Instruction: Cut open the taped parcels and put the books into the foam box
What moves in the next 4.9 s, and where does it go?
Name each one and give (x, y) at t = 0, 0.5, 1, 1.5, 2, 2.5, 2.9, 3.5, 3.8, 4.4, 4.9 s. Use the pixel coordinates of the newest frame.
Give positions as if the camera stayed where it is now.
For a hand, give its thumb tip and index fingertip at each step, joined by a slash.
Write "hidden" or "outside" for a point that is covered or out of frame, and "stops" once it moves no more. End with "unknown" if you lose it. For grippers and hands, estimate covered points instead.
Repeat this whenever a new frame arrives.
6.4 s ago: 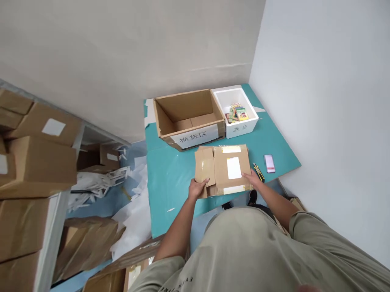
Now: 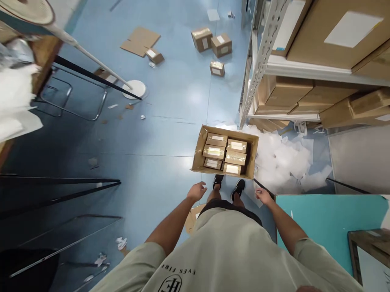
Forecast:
small parcel with clear tape: (236, 157) (236, 157) (233, 160) (233, 161) (236, 162) (262, 184) (298, 246) outside outside stops
small parcel with yellow-taped label: (214, 152) (214, 152) (212, 155) (211, 157) (211, 156) (227, 152) (284, 179) (310, 240) (316, 251) (311, 261) (311, 261)
left hand: (205, 188)/(205, 185) (211, 165)/(209, 159) (213, 164)/(215, 150) (210, 166)/(214, 153) (205, 169)/(206, 151) (224, 159)/(221, 138) (282, 188)/(287, 163) (298, 237)/(299, 215) (242, 195)/(240, 186) (201, 165)/(198, 161) (215, 152)/(213, 141)

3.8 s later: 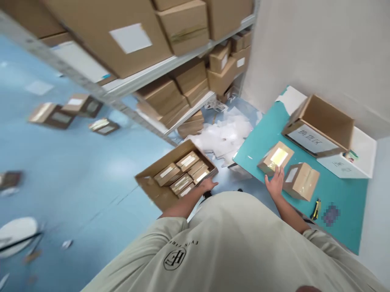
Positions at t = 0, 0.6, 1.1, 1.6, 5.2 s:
small parcel with white label: (167, 174) (167, 174) (165, 175) (170, 180) (266, 149)
left hand: (218, 184)/(213, 180) (168, 204)/(164, 205) (176, 183)/(165, 178) (177, 183)/(166, 176) (272, 157)/(272, 155)
right hand: (266, 175)/(276, 166) (218, 185)/(218, 172) (229, 189)/(231, 182) (240, 193)/(244, 188) unknown

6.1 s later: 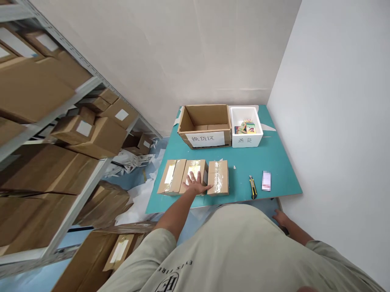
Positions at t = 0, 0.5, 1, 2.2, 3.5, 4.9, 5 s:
yellow and black utility knife: (253, 187) (253, 187) (254, 184) (233, 175) (219, 167) (238, 208) (244, 211)
left hand: (213, 185)/(198, 172) (214, 185)/(198, 172) (215, 187)/(198, 174) (218, 186)/(211, 171) (219, 199)/(224, 182) (226, 200)/(225, 184) (227, 199)/(224, 183)
right hand: (274, 215)/(272, 208) (256, 194)/(260, 189) (254, 193)/(257, 190) (236, 176)/(242, 179) (226, 172)/(230, 163) (243, 210)/(242, 198) (247, 211)/(248, 197)

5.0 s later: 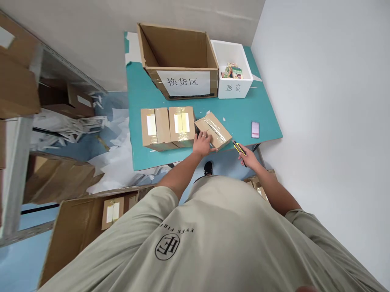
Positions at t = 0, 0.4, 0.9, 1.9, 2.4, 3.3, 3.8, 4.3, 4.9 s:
yellow and black utility knife: (240, 150) (246, 153) (235, 148) (236, 149) (236, 150) (232, 156) (231, 156) (231, 150) (232, 148)
left hand: (217, 149)/(212, 135) (218, 148)/(211, 135) (210, 143)/(217, 133) (213, 148)/(219, 140) (213, 148)/(218, 140) (207, 147)/(215, 139) (207, 147)/(214, 139) (210, 146)/(215, 138) (210, 146)/(215, 140)
right hand: (239, 153)/(238, 144) (244, 154)/(244, 151) (236, 152)/(235, 143) (239, 153)/(236, 147) (237, 154)/(235, 148) (230, 154)/(228, 149) (227, 153)/(227, 149) (230, 153)/(229, 146) (231, 152)/(230, 146)

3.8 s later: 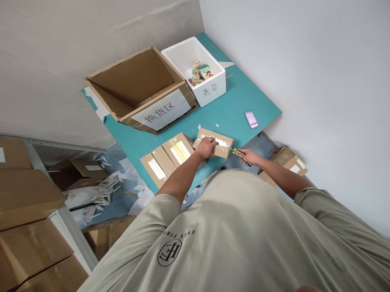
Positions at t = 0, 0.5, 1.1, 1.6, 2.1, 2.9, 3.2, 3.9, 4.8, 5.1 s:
yellow and black utility knife: (241, 156) (238, 150) (238, 147) (245, 146) (248, 143) (233, 131) (228, 129) (234, 116) (238, 130) (238, 130)
left hand: (214, 157)/(217, 146) (216, 154)/(217, 145) (217, 155)/(219, 147) (217, 151)/(219, 144) (216, 144)/(217, 142) (209, 143)/(206, 135) (209, 142)/(207, 134) (212, 145)/(213, 136) (222, 149)/(216, 146) (223, 152)/(217, 149)
right hand: (236, 155)/(233, 150) (239, 153)/(235, 146) (239, 152)/(235, 146) (246, 150)/(242, 142) (245, 146)/(248, 139) (240, 131)/(232, 130) (235, 128)/(228, 129) (241, 120)/(232, 118) (241, 131)/(235, 130) (240, 131)/(236, 130)

